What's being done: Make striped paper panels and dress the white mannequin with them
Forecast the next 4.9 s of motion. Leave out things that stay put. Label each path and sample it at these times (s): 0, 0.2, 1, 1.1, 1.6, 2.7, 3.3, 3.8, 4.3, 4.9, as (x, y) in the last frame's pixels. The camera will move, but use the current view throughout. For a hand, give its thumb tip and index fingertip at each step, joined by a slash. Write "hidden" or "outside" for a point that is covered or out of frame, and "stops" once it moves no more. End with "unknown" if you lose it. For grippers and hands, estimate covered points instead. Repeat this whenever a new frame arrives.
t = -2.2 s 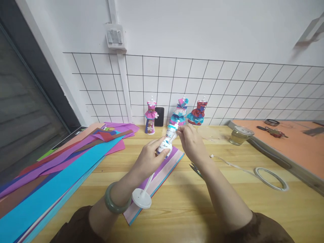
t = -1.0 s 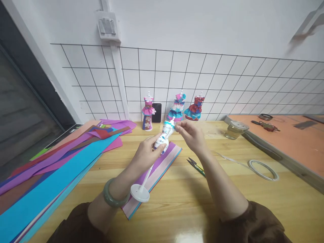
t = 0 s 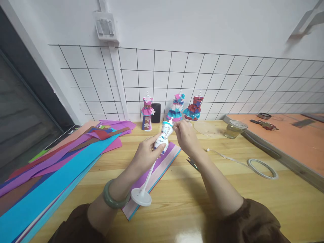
left hand: (165, 145)/(166, 135) (165, 145)/(166, 137) (167, 146)/(167, 133) (167, 146)/(166, 133) (165, 145)/(165, 134) (165, 145)/(166, 135) (166, 147)/(167, 137) (164, 146)/(166, 138) (165, 146)/(167, 138) (165, 147)/(167, 142)
right hand: (177, 126)/(175, 128) (188, 121)/(186, 123) (177, 128)/(175, 131) (177, 127)/(176, 131) (175, 129)/(173, 129) (175, 129)/(172, 127) (179, 127)/(175, 127) (173, 131)/(169, 130) (181, 125)/(178, 127) (172, 131)/(169, 132)

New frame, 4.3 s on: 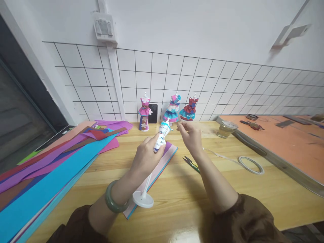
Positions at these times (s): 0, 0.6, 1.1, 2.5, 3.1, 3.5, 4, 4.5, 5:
white mini mannequin on stand: (160, 142) (160, 143) (160, 143) (163, 141) (149, 132) (154, 134) (157, 137) (156, 136) (160, 139)
left hand: (164, 145)/(165, 137) (164, 146)/(166, 141) (163, 145)/(165, 140) (166, 142)/(153, 128) (147, 129)/(143, 124) (152, 132)/(146, 125) (156, 134)/(150, 127) (157, 135)/(152, 128) (160, 137)/(156, 129)
right hand: (179, 125)/(175, 126) (170, 131)/(167, 131) (170, 130)/(168, 133) (176, 124)/(175, 127) (186, 135)/(187, 135) (190, 147)/(195, 148) (194, 145)/(198, 146) (192, 146)/(195, 145) (195, 151)/(195, 146)

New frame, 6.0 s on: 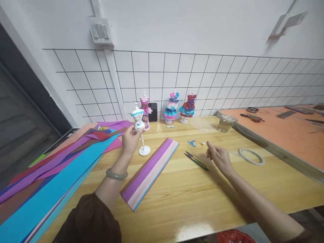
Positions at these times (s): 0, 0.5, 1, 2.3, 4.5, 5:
white mini mannequin on stand: (139, 126) (144, 129) stops
left hand: (144, 130)/(141, 125) (148, 135)/(141, 125) (151, 143)/(149, 145) (130, 151)/(131, 150) outside outside/(110, 240)
right hand: (207, 144)/(208, 156) (203, 154)/(204, 166) (203, 154)/(203, 166) (201, 155)/(202, 162) (204, 156)/(200, 152) (192, 165)/(188, 160)

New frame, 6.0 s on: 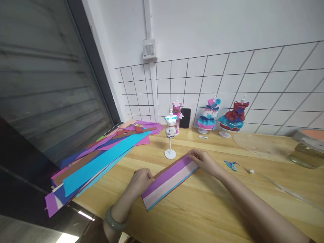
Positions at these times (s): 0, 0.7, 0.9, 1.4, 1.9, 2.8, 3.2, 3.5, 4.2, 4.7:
white mini mannequin on stand: (171, 132) (171, 132) (171, 132) (169, 131) (161, 130) stops
striped paper panel: (171, 178) (180, 166) (192, 164) (203, 175) (194, 166) (185, 167) (175, 165) (172, 168) (169, 166) (169, 165)
left hand: (153, 180)/(152, 182) (160, 166)/(161, 163) (153, 150)/(152, 145) (172, 146)/(172, 147) (164, 146)/(165, 144) (161, 150)/(163, 147) (150, 151)/(148, 145) (146, 155)/(145, 149) (171, 175)/(171, 174) (169, 173)/(171, 176)
right hand: (190, 156)/(188, 158) (173, 164)/(171, 164) (183, 156)/(186, 160) (193, 167)/(190, 165) (193, 159)/(188, 158) (188, 162)/(188, 162) (198, 165)/(193, 159) (198, 166)/(192, 161) (188, 180)/(190, 182) (190, 178)/(189, 181)

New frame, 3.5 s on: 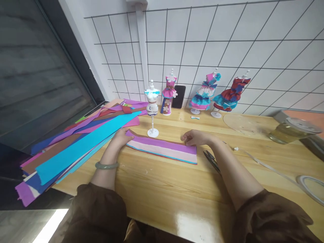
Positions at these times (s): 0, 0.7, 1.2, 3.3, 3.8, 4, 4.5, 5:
left hand: (135, 137)/(133, 131) (161, 157)/(161, 155) (159, 154)/(161, 157) (161, 152)/(161, 154) (161, 153)/(162, 154) (161, 154)/(162, 153) (162, 154)/(163, 152) (162, 151)/(164, 144)
right hand: (188, 146)/(183, 142) (178, 159)/(179, 161) (180, 159)/(179, 161) unknown

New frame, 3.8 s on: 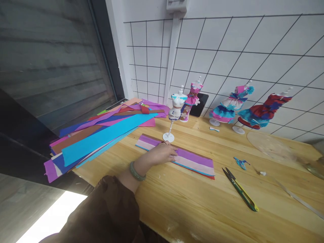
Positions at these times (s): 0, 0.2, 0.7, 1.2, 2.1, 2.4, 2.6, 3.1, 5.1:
striped paper panel: (177, 157) (177, 157) (177, 156) (173, 154) (181, 163) (181, 160) (180, 159) (184, 160) hidden
left hand: (176, 160)/(176, 160) (176, 160)/(176, 160) (176, 160)/(178, 159) (178, 157)/(180, 151) (181, 157)/(178, 157) (180, 155)/(178, 155) (179, 154)/(178, 150) (189, 170)/(190, 153) unknown

